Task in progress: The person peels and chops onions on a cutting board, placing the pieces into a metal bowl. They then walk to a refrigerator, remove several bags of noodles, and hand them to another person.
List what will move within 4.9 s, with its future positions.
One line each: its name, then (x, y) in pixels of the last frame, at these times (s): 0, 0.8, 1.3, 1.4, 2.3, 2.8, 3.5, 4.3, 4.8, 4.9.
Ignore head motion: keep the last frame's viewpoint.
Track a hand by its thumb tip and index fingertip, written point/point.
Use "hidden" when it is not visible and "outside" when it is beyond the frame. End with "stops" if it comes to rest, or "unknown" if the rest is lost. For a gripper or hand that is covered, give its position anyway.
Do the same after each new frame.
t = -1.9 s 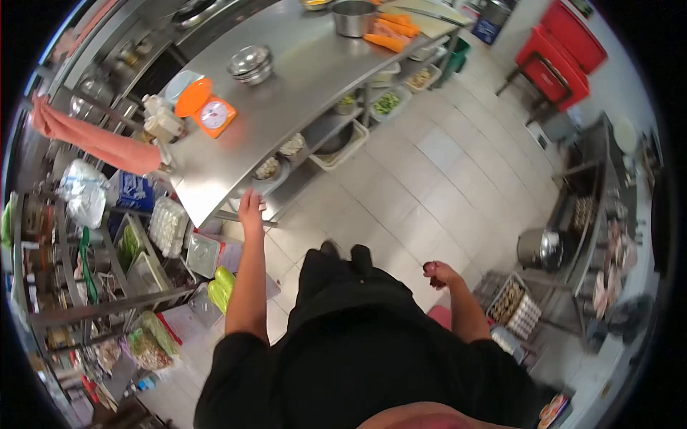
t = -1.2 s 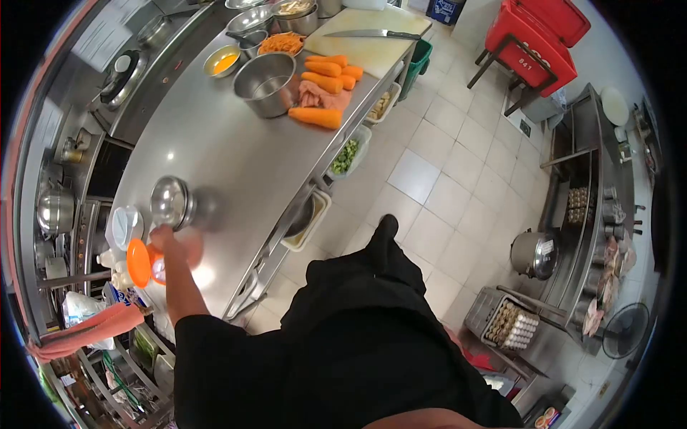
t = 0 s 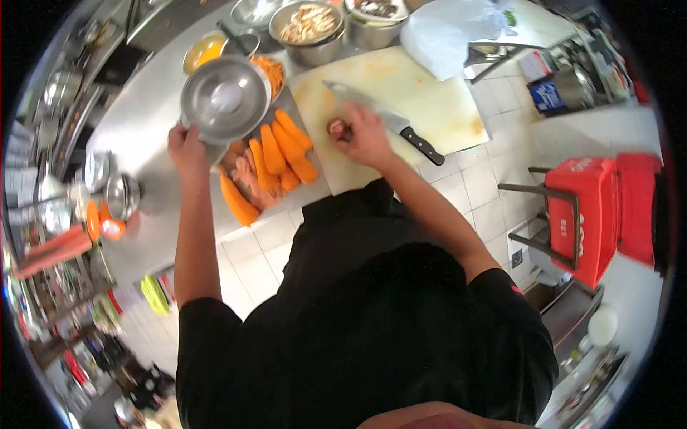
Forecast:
shallow steel bowl: (225, 100) (327, 78) stops
black-handled chef's knife: (389, 118) (480, 139) (459, 160) (446, 174) (484, 147) (444, 120) (430, 110) (436, 127) stops
dark purple onion: (343, 132) (427, 101) (427, 101) (427, 101) (438, 95) (453, 100) (449, 100) (438, 97) (437, 107) (436, 106)
round reddish onion: (335, 127) (350, 118) stops
left hand: (195, 126)/(191, 124) (302, 99)/(293, 99) (397, 145)/(395, 130) (375, 139)/(372, 126) (408, 104)/(405, 92) (425, 105)/(419, 95) (420, 101)/(414, 92) (403, 98)/(394, 91) (400, 98)/(393, 98) (400, 96)/(393, 97)
right hand: (346, 136)/(349, 106) (494, 173)/(489, 160) (492, 198)/(485, 184) (484, 200)/(475, 189) (496, 178)/(498, 176) (474, 158)/(469, 128) (461, 141)/(448, 112) (468, 160)/(463, 132) stops

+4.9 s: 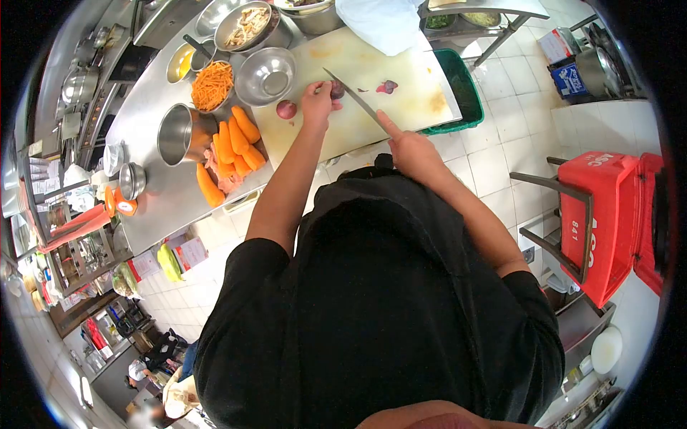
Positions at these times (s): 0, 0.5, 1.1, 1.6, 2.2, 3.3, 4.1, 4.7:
black-handled chef's knife: (366, 107) (364, 103) (350, 91) (359, 98) (373, 85) (341, 106) (353, 101) (360, 109)
dark purple onion: (335, 90) (336, 91) (338, 93) (329, 95) (332, 101) (333, 124) (345, 125) (347, 132)
left hand: (329, 82)/(328, 83) (329, 82)/(328, 84) (334, 83)/(329, 85) (323, 92)/(321, 89) (319, 99)/(335, 96) (327, 125)/(342, 112) (341, 125)/(351, 111) (343, 125)/(348, 118)
right hand: (395, 146)/(383, 110) (392, 138)/(371, 104) (372, 124)/(358, 95) (381, 125)/(371, 97) (390, 101)/(376, 123) (353, 98)/(347, 123) (368, 100)/(373, 132) (370, 94)/(365, 127)

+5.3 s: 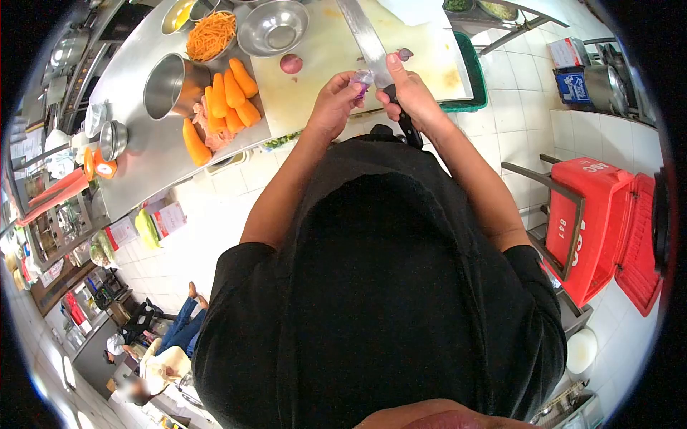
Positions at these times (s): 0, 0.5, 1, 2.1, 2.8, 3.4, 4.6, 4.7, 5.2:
black-handled chef's knife: (380, 66) (387, 60) (382, 55) (370, 54) (354, 63) (379, 54) (426, 92) (457, 89) (428, 95)
dark purple onion: (360, 86) (363, 85) (357, 76) (339, 77) (337, 78) (301, 90) (306, 89) (316, 85) (367, 58)
left hand: (358, 83)/(361, 77) (366, 86)/(366, 75) (353, 75)/(358, 68) (339, 78)/(340, 67) (334, 76)/(338, 68) (301, 90)/(300, 80) (316, 95)/(306, 78) (326, 91)/(316, 75) (376, 65)/(367, 48)
right hand: (391, 54)/(381, 92) (394, 47)/(384, 77) (393, 44)/(382, 78) (380, 44)/(368, 71) (365, 55)/(366, 88) (390, 59)/(391, 74) (440, 102)/(431, 111) (468, 97)/(458, 103) (453, 114)/(448, 124)

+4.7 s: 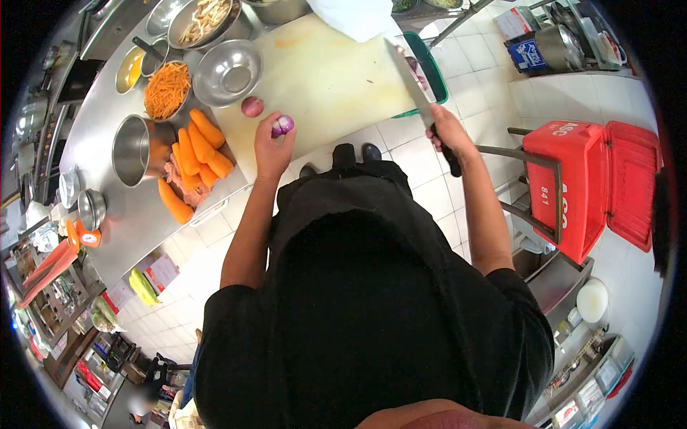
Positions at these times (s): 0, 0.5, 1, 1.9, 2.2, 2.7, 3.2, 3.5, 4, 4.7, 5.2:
black-handled chef's knife: (420, 99) (393, 112) (456, 105) (372, 99) (373, 106) (364, 100) (359, 98) (367, 95) (372, 97) (359, 90) (352, 89)
dark purple onion: (282, 125) (328, 88) (325, 87) (314, 97) (317, 101) (324, 90) (326, 87) (315, 92) (316, 75) stops
left hand: (293, 129)/(280, 115) (337, 93)/(325, 77) (328, 98)/(317, 79) (316, 105)/(312, 94) (321, 102)/(314, 92) (325, 93)/(321, 88) (325, 93)/(322, 88) (312, 92)/(307, 87) (314, 75)/(310, 71) (315, 79)/(316, 75) (316, 79)/(315, 76)
right hand: (433, 105)/(424, 113) (420, 126)/(418, 135) (454, 121)/(455, 123) (401, 124)/(388, 97) (404, 132)/(391, 105) (407, 123)/(382, 98) (393, 113)/(371, 94) (395, 116)/(380, 91) (399, 119)/(385, 93) (407, 124)/(377, 93) (392, 115)/(362, 88)

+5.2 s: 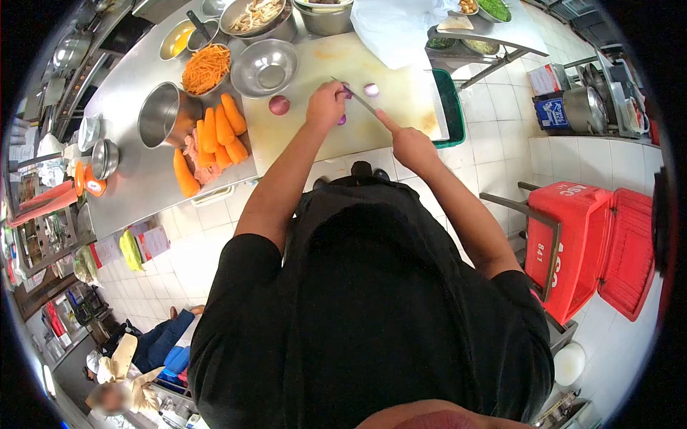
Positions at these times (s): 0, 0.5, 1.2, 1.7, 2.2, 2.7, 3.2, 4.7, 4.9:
black-handled chef's knife: (371, 109) (368, 109) (372, 112) (381, 115) (374, 116) (366, 113) (371, 118) (368, 128) (369, 132)
dark purple onion: (346, 93) (345, 93) (343, 91) (341, 89) (340, 95) (341, 99) (340, 117) (361, 132) (361, 132)
left hand: (341, 93)/(341, 90) (342, 93)/(341, 90) (340, 93)/(340, 92) (341, 96)/(340, 90) (339, 97)/(339, 91) (337, 98)/(338, 94) (339, 124)/(335, 115) (359, 140)/(361, 135) (360, 138)/(361, 134)
right hand: (402, 141)/(381, 111) (400, 143)/(379, 115) (404, 137)/(383, 109) (408, 146)/(395, 115) (400, 146)/(385, 114) (399, 146)/(380, 114) (399, 147)/(384, 117) (396, 161)/(385, 129) (400, 166)/(384, 134)

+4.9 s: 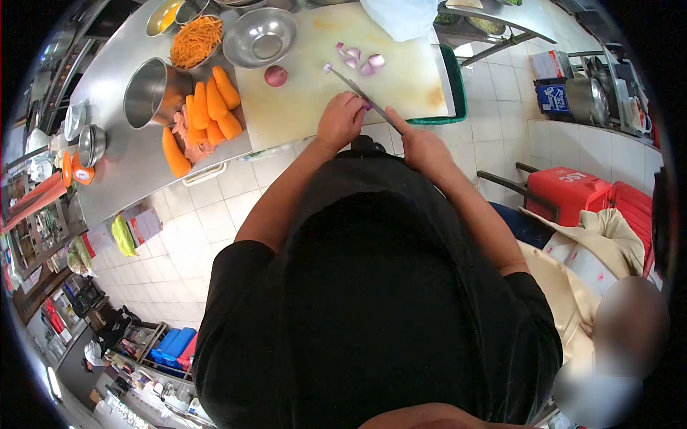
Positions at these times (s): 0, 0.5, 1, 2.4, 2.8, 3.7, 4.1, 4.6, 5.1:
black-handled chef's knife: (375, 105) (381, 93) (382, 94) (375, 99) (374, 101) (385, 82) (445, 93) (445, 105) (381, 108)
dark purple onion: (365, 105) (367, 105) (365, 93) (359, 91) (360, 90) (375, 91) (367, 75) stops
left hand: (365, 111)/(366, 107) (367, 109)/(366, 105) (365, 97)/(362, 93) (359, 98)/(356, 98) (358, 98)/(355, 99) (366, 104)/(368, 79) (359, 91)/(357, 68) (382, 87)/(381, 80) (313, 69)/(307, 64)
right hand: (407, 142)/(391, 108) (405, 122)/(396, 92) (413, 126)/(399, 96) (421, 126)/(394, 97) (417, 132)/(396, 102) (421, 109)/(408, 74) (484, 120)/(481, 82) (469, 137)/(472, 111) (418, 120)/(417, 119)

